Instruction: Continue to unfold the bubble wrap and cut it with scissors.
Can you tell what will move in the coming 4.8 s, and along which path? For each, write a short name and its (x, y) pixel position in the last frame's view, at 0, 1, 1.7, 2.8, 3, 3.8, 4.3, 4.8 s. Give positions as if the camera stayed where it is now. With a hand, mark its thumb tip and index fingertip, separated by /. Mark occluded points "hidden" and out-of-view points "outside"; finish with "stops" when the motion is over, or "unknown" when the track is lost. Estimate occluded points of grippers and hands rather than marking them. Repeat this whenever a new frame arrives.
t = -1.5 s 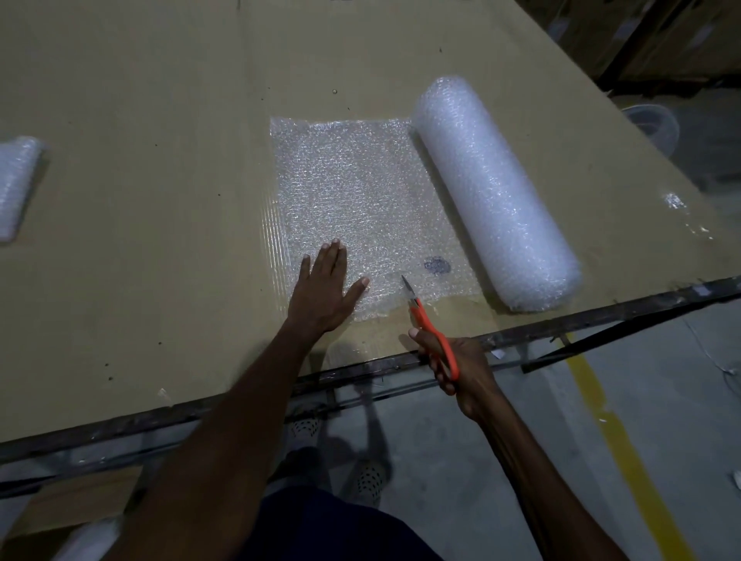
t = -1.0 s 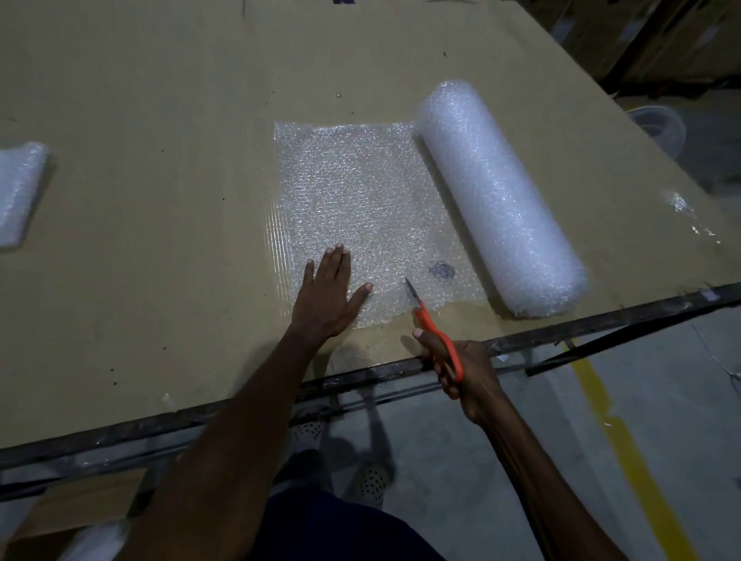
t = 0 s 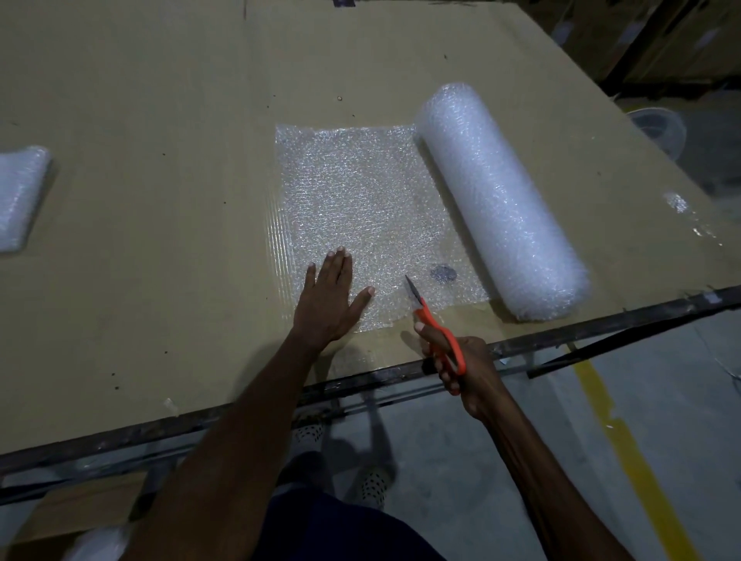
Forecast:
orange-handled scissors: (428, 318) (421, 296) (419, 289) (409, 268) (409, 271) (404, 254) (401, 255) (396, 243)
left hand: (369, 289)/(346, 257) (369, 289)/(345, 256) (367, 274)/(344, 244) (358, 252)/(336, 223) (358, 251)/(334, 221) (355, 234)/(336, 204) stops
right hand: (416, 326)/(423, 350) (403, 301)/(417, 325) (405, 296)/(417, 319) (397, 275)/(413, 298) (396, 282)/(415, 304) (391, 260)/(407, 284) (388, 262)/(401, 285) (384, 250)/(402, 274)

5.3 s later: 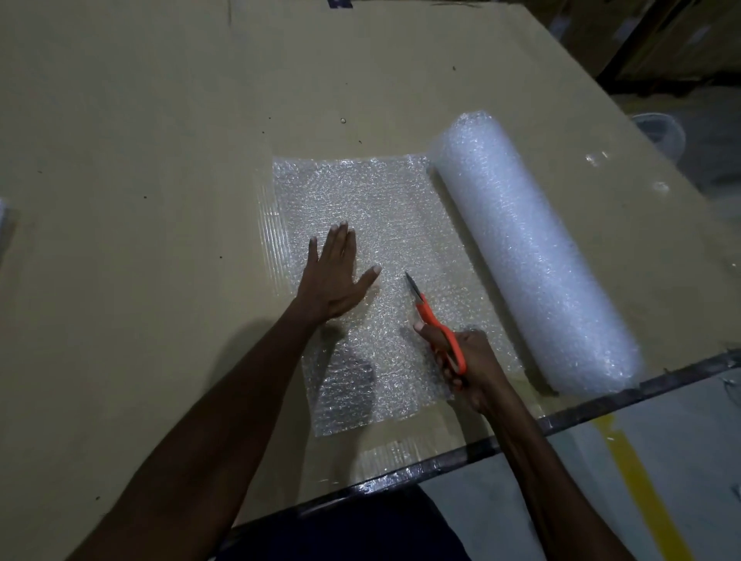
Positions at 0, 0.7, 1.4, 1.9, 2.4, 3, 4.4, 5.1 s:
orange-handled scissors: (428, 316) (422, 299) (416, 284) (414, 276) (411, 267) (405, 252) (393, 226) (391, 218)
left hand: (375, 266)/(349, 230) (365, 266)/(343, 230) (365, 266)/(343, 230) (366, 266)/(342, 229) (365, 265)/(342, 229) (351, 235)/(329, 203) (348, 238)/(327, 206) (349, 215)/(321, 182)
right hand: (415, 326)/(436, 353) (411, 313)/(430, 342) (403, 295)/(425, 324) (403, 289)/(420, 314) (398, 280)/(415, 304) (393, 262)/(407, 287) (381, 238)/(398, 259) (380, 226)/(393, 251)

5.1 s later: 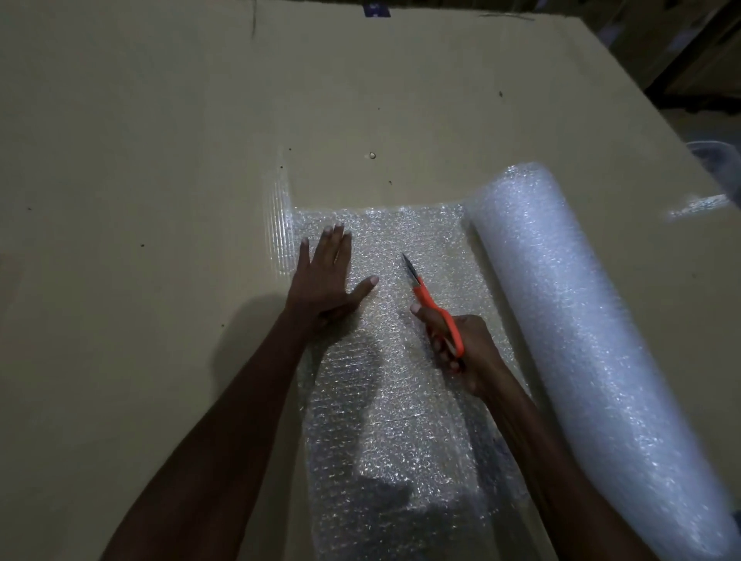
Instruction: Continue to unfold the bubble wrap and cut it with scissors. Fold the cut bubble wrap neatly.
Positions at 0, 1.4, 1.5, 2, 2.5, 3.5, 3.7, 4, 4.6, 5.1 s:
orange-handled scissors: (425, 296) (410, 262) (411, 264) (407, 258) (402, 249) (397, 297) (391, 322) (383, 333) (389, 341) (389, 341)
strip of bubble wrap: (368, 368) (368, 368) (368, 368) (368, 368) (368, 368) (307, 389) (311, 405) (313, 411) (289, 410) (239, 392)
left hand: (374, 278)/(344, 234) (369, 281)/(342, 237) (369, 281)/(342, 237) (368, 284)/(340, 240) (367, 285)/(339, 241) (308, 306)/(281, 259) (301, 344)/(279, 302) (314, 439)/(291, 395) (283, 458)/(263, 423) (216, 467)/(202, 407)
right hand: (412, 307)/(424, 334) (395, 270)/(408, 293) (394, 273)/(408, 295) (390, 269)/(406, 293) (384, 257)/(403, 282) (397, 324)/(402, 328) (395, 353)/(406, 365) (387, 369)/(397, 357) (309, 456)/(318, 423) (239, 459)/(271, 391)

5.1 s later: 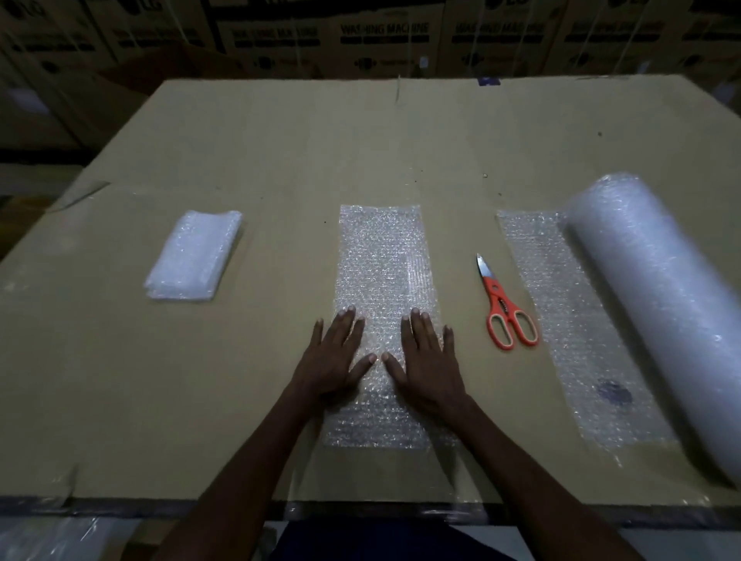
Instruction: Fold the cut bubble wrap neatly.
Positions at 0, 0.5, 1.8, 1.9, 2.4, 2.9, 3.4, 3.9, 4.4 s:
strip of bubble wrap: (384, 318) (362, 306) (355, 322) (353, 308) (351, 259) (365, 250) (365, 244) (361, 252) (355, 249)
left hand: (373, 354)/(358, 325) (346, 344)/(338, 305) (329, 350)/(327, 339) (325, 321)/(324, 313) (315, 230)/(312, 225) (330, 210)/(329, 208) (342, 225)/(340, 215) (351, 261)/(346, 241) (337, 273)/(337, 259)
right hand: (386, 357)/(406, 322) (370, 339)/(391, 306) (401, 360)/(405, 356) (407, 327)/(403, 327) (404, 233)/(405, 228) (407, 215)/(411, 213) (390, 221)/(397, 218) (361, 263)/(376, 239) (384, 266)/(394, 247)

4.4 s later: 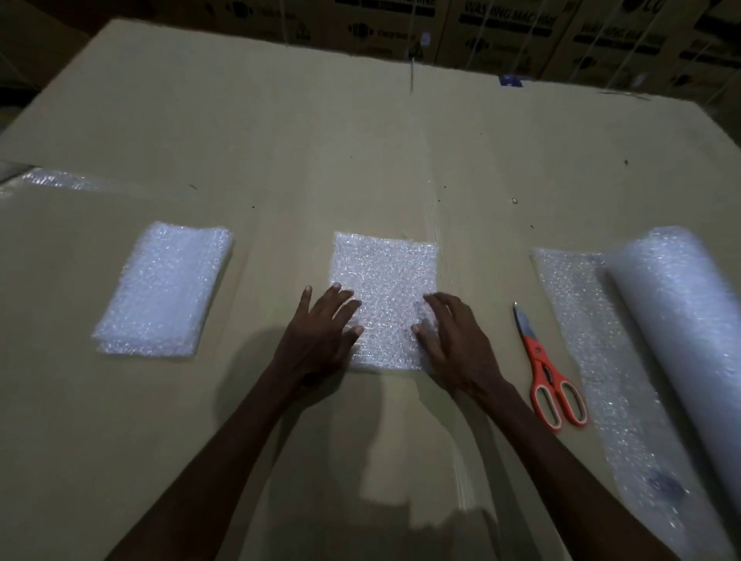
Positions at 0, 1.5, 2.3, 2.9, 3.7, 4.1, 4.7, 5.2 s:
strip of bubble wrap: (384, 301) (381, 277) (383, 278) (385, 287) (402, 307) (358, 337) (203, 267) (191, 280)
left hand: (357, 325)/(355, 303) (337, 250)/(334, 232) (361, 275)/(360, 264) (371, 306)/(360, 278) (385, 312)/(382, 304) (335, 344)/(335, 340) (140, 268)/(138, 262) (138, 265)/(125, 261)
right hand: (418, 323)/(428, 296) (422, 262)/(428, 252) (391, 285)/(397, 285) (407, 272)/(426, 261) (422, 308)/(423, 297) (386, 360)/(392, 340) (203, 277)/(222, 269) (188, 276)/(212, 267)

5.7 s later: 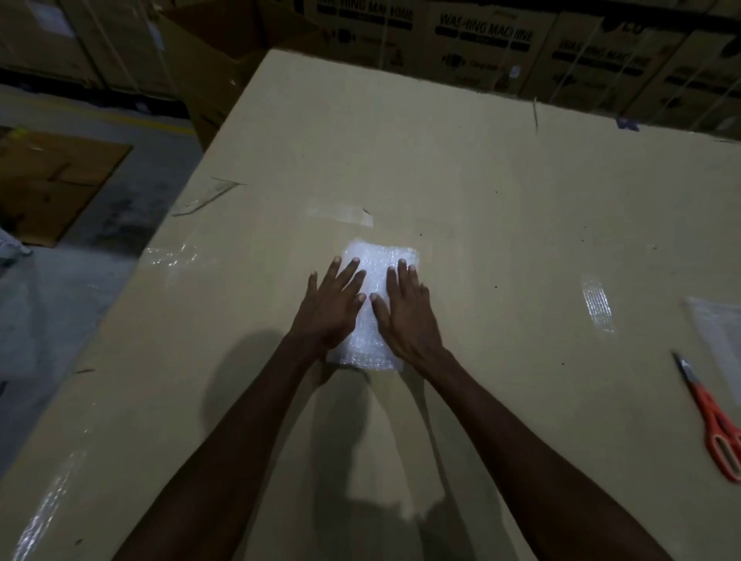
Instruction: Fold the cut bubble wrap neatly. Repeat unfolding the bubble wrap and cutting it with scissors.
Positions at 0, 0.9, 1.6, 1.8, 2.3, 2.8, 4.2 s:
strip of bubble wrap: (373, 301) (376, 282) stops
left hand: (363, 293)/(360, 269) (468, 327)/(457, 303) outside outside outside outside/(704, 398) outside/(711, 395)
right hand: (376, 295)/(395, 266) (542, 359)/(543, 325) outside outside outside outside outside

